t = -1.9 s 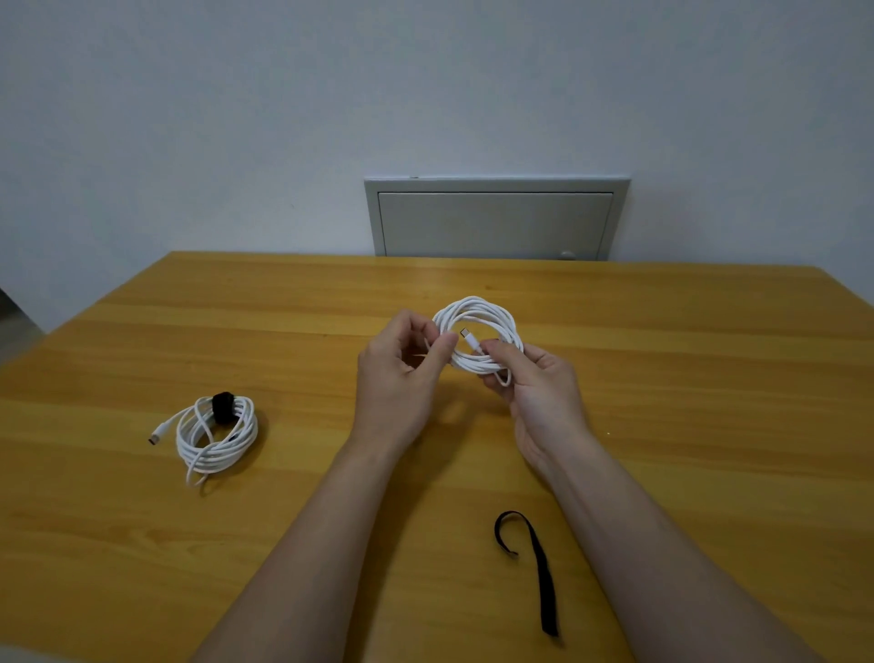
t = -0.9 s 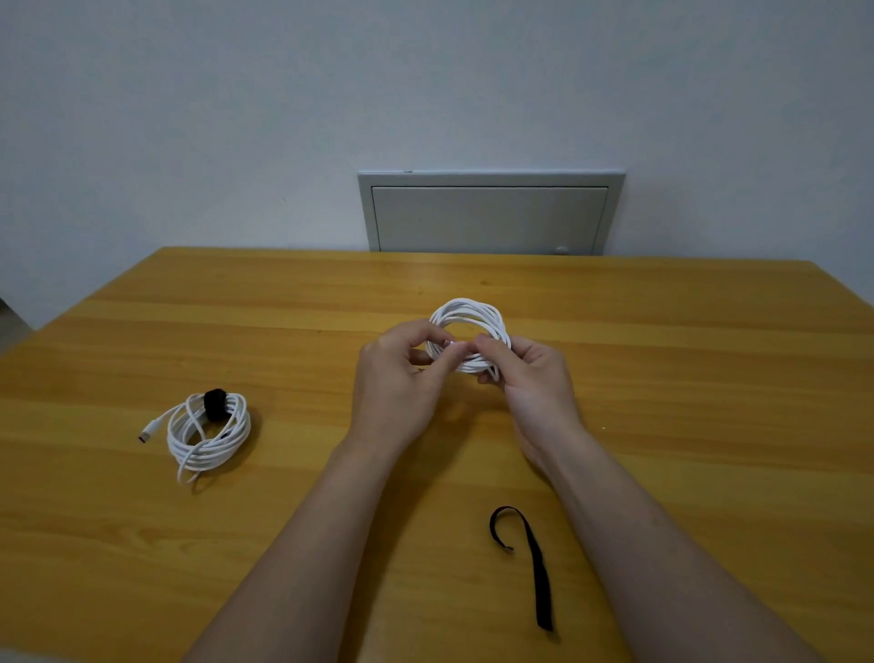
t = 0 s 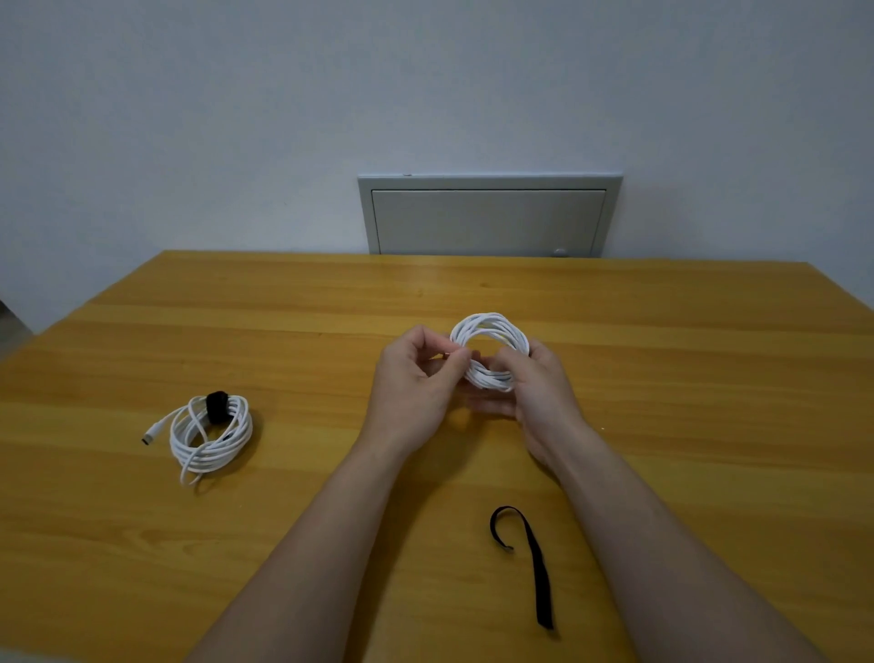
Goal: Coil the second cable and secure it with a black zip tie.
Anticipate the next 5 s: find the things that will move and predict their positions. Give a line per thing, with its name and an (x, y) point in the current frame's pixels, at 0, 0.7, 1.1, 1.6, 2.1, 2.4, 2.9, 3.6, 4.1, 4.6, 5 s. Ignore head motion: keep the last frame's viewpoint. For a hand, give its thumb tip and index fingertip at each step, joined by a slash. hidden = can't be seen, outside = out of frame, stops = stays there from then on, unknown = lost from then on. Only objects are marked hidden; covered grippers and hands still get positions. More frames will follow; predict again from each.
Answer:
coiled white charging cable: (489, 351) (482, 356) (461, 358) (457, 360) (438, 351) (449, 349) (441, 348) (464, 362) (454, 368) (444, 363) (442, 359)
black hook-and-loop cable tie: (534, 545) (534, 545) (534, 545) (521, 489) (502, 365) (503, 348) (493, 358) (497, 359) (481, 367) (470, 371) (469, 376)
left hand: (463, 355)/(457, 359) (455, 327)/(483, 362) (436, 322)/(453, 353) (453, 340)/(460, 345) (442, 337)/(446, 333) (484, 386)/(456, 348) (462, 369)/(449, 348) (479, 375)/(468, 356) (464, 366)/(456, 364) (454, 362)/(450, 356) (460, 364)/(454, 351)
right hand: (487, 358)/(481, 347) (509, 311)/(483, 376) (474, 336)/(501, 408) (497, 468)/(509, 459) (508, 341)/(517, 337) (513, 326)/(525, 333) (506, 334)/(513, 343) (513, 349)/(512, 341) (490, 362)/(490, 361) (481, 361)/(479, 356) (477, 361)/(475, 356)

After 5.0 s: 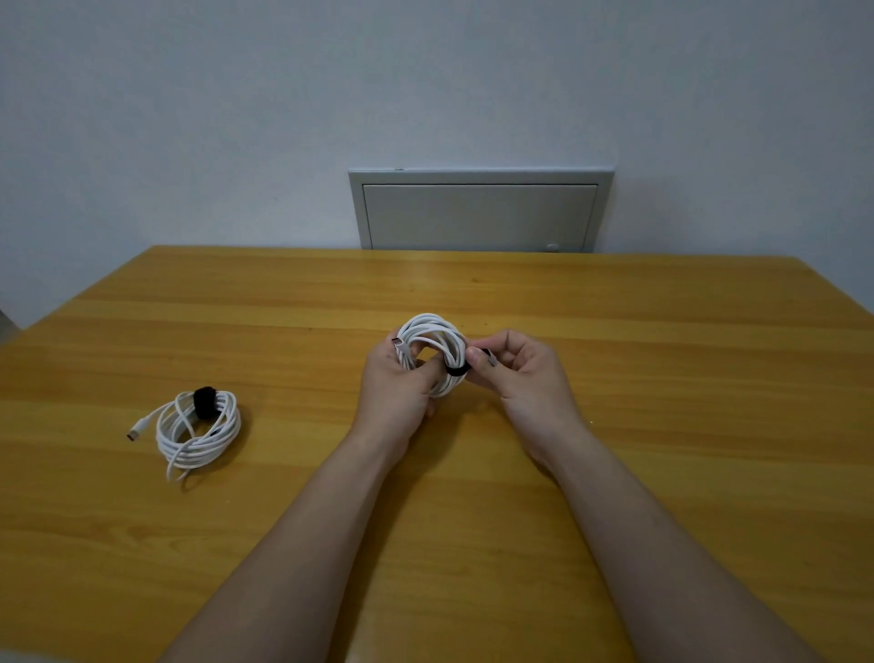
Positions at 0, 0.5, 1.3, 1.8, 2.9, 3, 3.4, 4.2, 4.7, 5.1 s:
coiled white charging cable: (432, 354) (438, 351) (432, 353) (432, 350) (417, 346) (415, 348) (424, 351) (443, 346) (451, 345) (454, 345)
black hook-and-loop cable tie: (459, 370) (463, 361) (455, 373) (461, 368) (456, 358) (452, 361) (464, 355) (484, 346) stops
left hand: (450, 359)/(444, 346) (449, 342)/(447, 332) (448, 362)/(433, 352) (457, 359)/(457, 347) (455, 338)/(410, 349) (455, 343)/(406, 353) (464, 346)/(459, 349) (477, 355)/(469, 346) (476, 353)/(454, 336) (476, 356)/(449, 350)
right hand: (466, 356)/(465, 351) (476, 349)/(475, 346) (462, 360)/(468, 350) (465, 353)/(475, 344) (468, 356)/(476, 357) (463, 358)/(473, 359) (473, 339)/(487, 343) (488, 326)/(491, 333) (482, 333)/(501, 334) (487, 328)/(471, 341)

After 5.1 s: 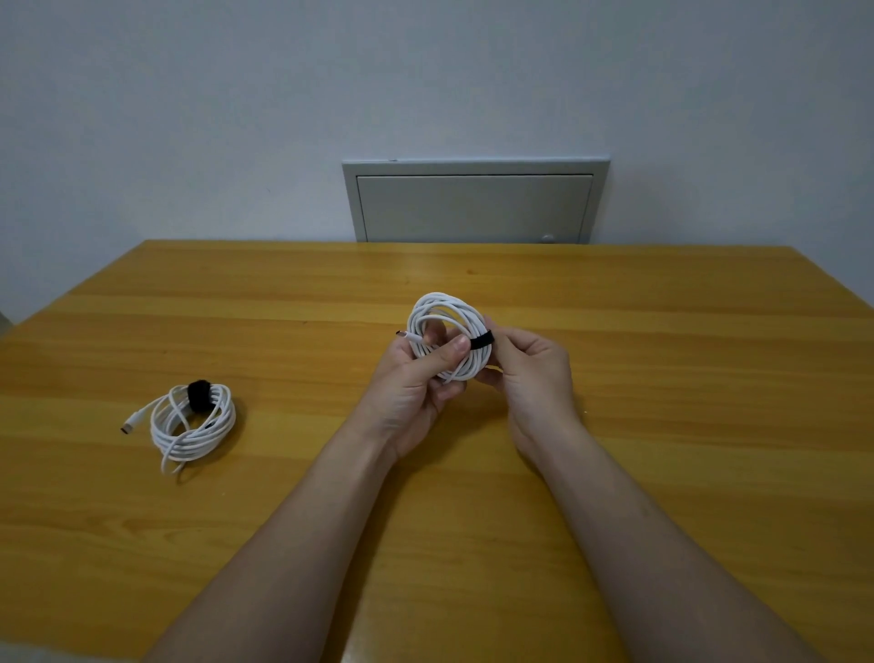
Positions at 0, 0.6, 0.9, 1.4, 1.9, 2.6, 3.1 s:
coiled white charging cable: (448, 336) (449, 341) (451, 351) (444, 351) (444, 347) (446, 344) (435, 367)
black hook-and-loop cable tie: (481, 340) (472, 350) (480, 362) (463, 359) (469, 355) (475, 350) (460, 371)
left hand: (470, 347)/(443, 341) (462, 339)/(469, 336) (442, 326)/(446, 349) (425, 311)/(443, 345) (425, 317)/(448, 327) (456, 353)/(433, 317) (440, 365)/(416, 342)
right hand: (481, 319)/(465, 333) (472, 326)/(446, 336) (463, 341)/(437, 330) (464, 349)/(454, 341) (443, 358)/(460, 333) (460, 359)/(480, 332) (446, 371)/(462, 343)

